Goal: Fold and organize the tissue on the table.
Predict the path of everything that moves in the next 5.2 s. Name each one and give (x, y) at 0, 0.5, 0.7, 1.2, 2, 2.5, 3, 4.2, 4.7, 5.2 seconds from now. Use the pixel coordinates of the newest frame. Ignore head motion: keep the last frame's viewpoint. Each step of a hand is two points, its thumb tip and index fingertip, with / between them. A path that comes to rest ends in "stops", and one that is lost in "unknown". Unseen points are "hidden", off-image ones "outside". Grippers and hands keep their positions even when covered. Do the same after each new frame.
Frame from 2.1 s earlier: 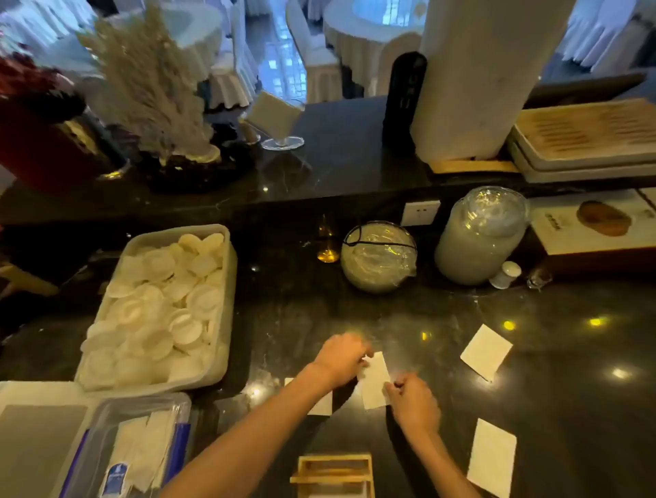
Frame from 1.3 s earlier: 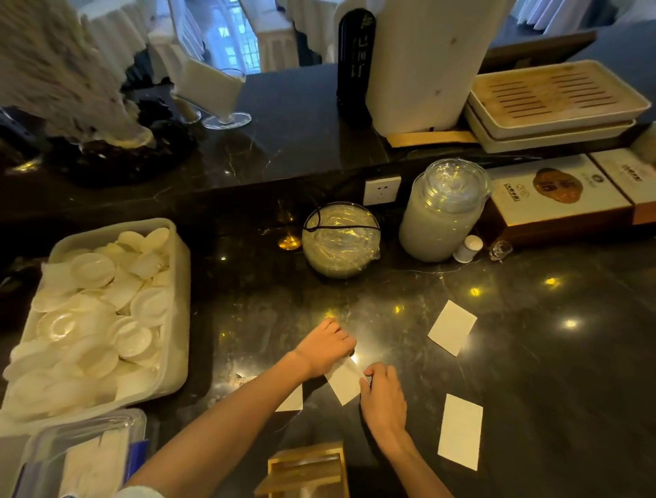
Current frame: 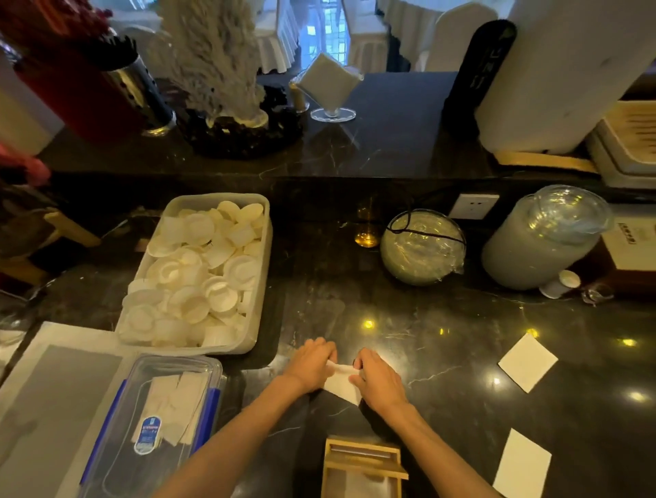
white folded tissue: (343, 382) (512, 444) (529, 466) (521, 478) (540, 351) (521, 362) (541, 474) outside outside outside
white folded tissue: (528, 361) (528, 361) (528, 361) (528, 361) (528, 381) hidden hidden hidden hidden hidden
left hand: (330, 366)/(335, 361) (528, 422)/(535, 410) (543, 441)/(555, 436) (524, 455)/(542, 440) (526, 364)/(523, 356) (521, 377)/(504, 355) (515, 479)/(509, 456) outside outside outside
right hand: (349, 375)/(356, 368) (522, 461)/(532, 453) (539, 480)/(550, 482) (529, 488)/(541, 484) (556, 346)/(553, 333) (539, 369)/(534, 354) (562, 493)/(562, 471) outside outside outside

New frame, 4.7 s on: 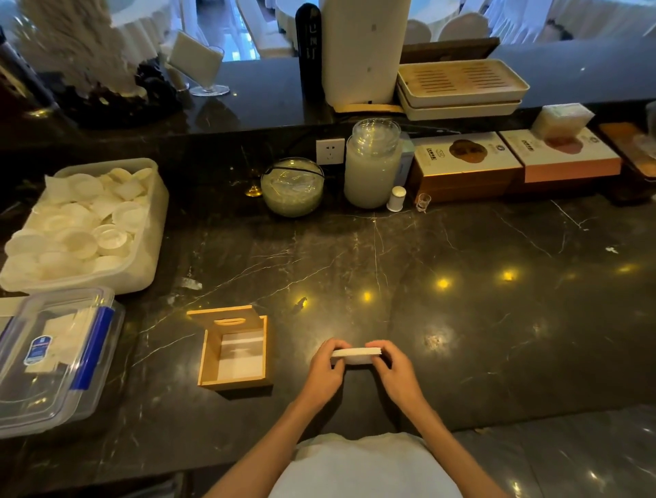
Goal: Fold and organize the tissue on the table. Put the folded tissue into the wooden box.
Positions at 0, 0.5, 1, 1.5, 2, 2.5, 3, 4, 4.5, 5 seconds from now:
white folded tissue: (356, 354) (342, 370) (303, 349) (267, 364) (225, 353) (232, 362) (233, 361) (228, 356) (238, 347) (233, 363)
wooden tissue box: (236, 354) (236, 354) (247, 356) (256, 356) (260, 356) (256, 353) (254, 353) (248, 353) stops
left hand: (347, 360)/(352, 349) (329, 358)/(332, 339) (198, 353)/(206, 342) (203, 373)/(206, 356) (202, 379)/(207, 357) stops
right hand: (371, 358)/(366, 346) (352, 358)/(348, 340) (305, 351)/(302, 339) (252, 370)/(263, 348) (233, 337)/(222, 329) (232, 352)/(226, 339) (231, 357)/(231, 348) (215, 364)/(229, 345) (207, 362)/(225, 353) (233, 393)/(245, 355)

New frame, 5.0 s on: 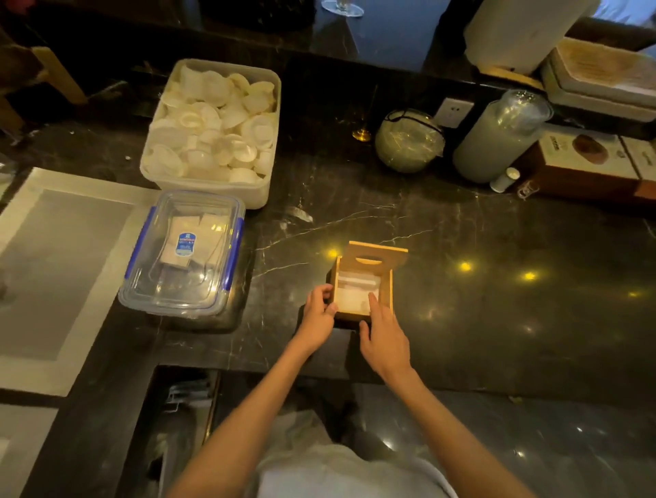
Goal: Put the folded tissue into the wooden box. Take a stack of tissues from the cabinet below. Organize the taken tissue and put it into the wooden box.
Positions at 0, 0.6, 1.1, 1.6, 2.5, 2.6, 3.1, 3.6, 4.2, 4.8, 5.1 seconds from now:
thick stack of white tissues: hidden hidden hidden (212, 345) (225, 336) (226, 337) (230, 395) outside (467, 389) (468, 344) (468, 348)
left hand: (331, 305)/(331, 287) (265, 458)/(251, 433) (221, 449)/(211, 426) (217, 406)/(215, 405) (208, 337)/(207, 334) (210, 335)/(208, 331) (222, 405)/(226, 399) (276, 492)/(277, 485) (445, 392)/(441, 366) (455, 359)/(453, 327) (456, 359)/(457, 335)
right hand: (360, 324)/(372, 293) (367, 432)/(359, 396) (266, 451)/(272, 412) (247, 405)/(250, 402) (231, 339)/(241, 338) (234, 339)/(241, 338) (247, 395)/(252, 393) outside (471, 413)/(477, 379) (469, 362)/(486, 327) (462, 361)/(485, 325)

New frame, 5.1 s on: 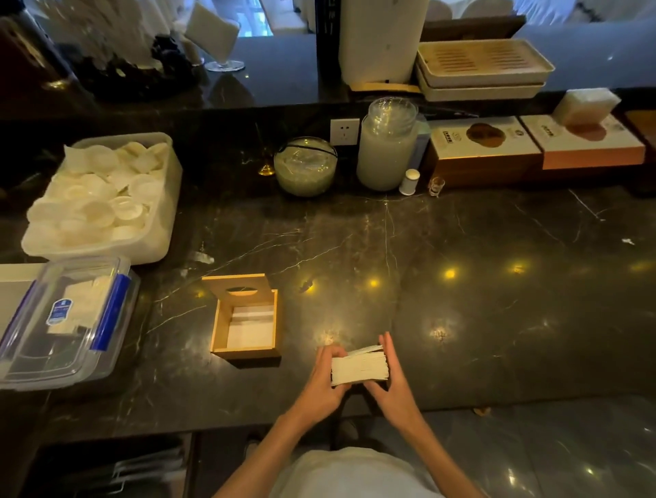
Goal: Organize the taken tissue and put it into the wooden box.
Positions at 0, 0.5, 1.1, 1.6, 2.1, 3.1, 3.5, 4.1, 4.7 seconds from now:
thick stack of white tissues: (359, 367) (357, 363) (308, 373) (228, 331) (239, 325) (242, 328) (243, 329) (237, 331) (220, 327)
left hand: (354, 381)/(349, 353) (357, 376)/(350, 349) (305, 357)/(303, 343) (221, 311)/(221, 303) (212, 335)/(217, 312) stops
right hand: (364, 382)/(385, 336) (373, 379)/(378, 342) (306, 366)/(294, 337) (232, 327)/(226, 305) (244, 318)/(238, 306) (240, 327)/(243, 314) (241, 327)/(243, 314) (241, 339)/(234, 313) (231, 340)/(224, 313)

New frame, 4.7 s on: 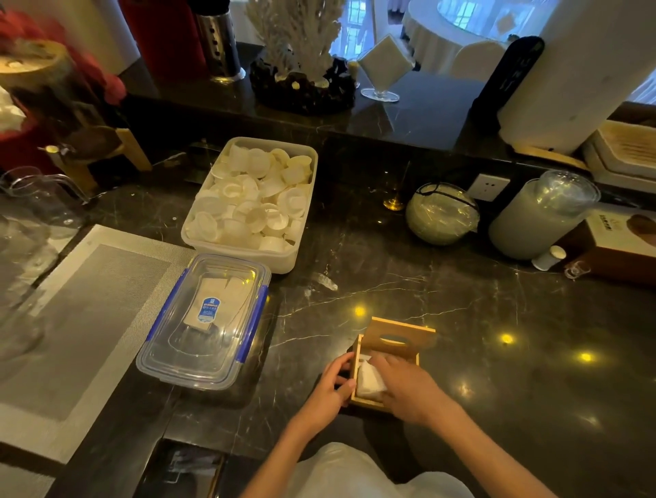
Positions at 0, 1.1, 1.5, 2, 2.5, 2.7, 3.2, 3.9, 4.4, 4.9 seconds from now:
thick stack of white tissues: (373, 379) (477, 403) (393, 384) (384, 385) (382, 382) (381, 385) (381, 382) (386, 385) (386, 385) (395, 384)
left hand: (353, 382)/(355, 352) (360, 377)/(361, 353) (355, 379)/(357, 352) (352, 380)/(354, 351) (354, 380)/(355, 351) (354, 381)/(354, 352) (358, 383)/(364, 348) (356, 382)/(361, 368) (356, 392)/(362, 367) (359, 336)/(363, 327)
right hand: (377, 394)/(369, 360) (457, 402)/(464, 369) (382, 392)/(367, 358) (375, 393)/(371, 370) (379, 380)/(372, 354) (376, 379)/(371, 365) (382, 382)/(373, 360) (394, 397)/(399, 367) (395, 399)/(399, 366) (423, 350)/(421, 344)

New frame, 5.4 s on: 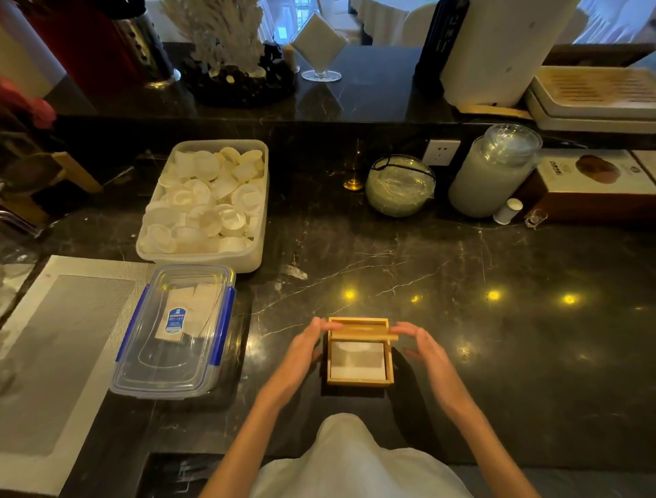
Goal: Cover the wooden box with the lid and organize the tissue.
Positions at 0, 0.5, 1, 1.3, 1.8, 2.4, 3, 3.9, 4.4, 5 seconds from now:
wooden lid with oval slot: (362, 332) (358, 349) stops
left hand: (320, 323)/(346, 328) (339, 371)/(343, 346) (340, 371)/(344, 345) (339, 371)/(345, 345) (345, 351)/(351, 336) (352, 339)/(352, 345) (354, 337)/(358, 342) (352, 343)/(353, 343) (352, 339)/(351, 344) (357, 337)/(357, 344)
right hand: (416, 332)/(389, 330) (370, 352)/(363, 345) (352, 354)/(355, 352) (353, 355)/(356, 349) (369, 360)/(368, 359) (367, 347)/(365, 349) (370, 343)/(370, 349) (370, 340)/(366, 349) (369, 340)/(366, 349) (364, 345)/(362, 349)

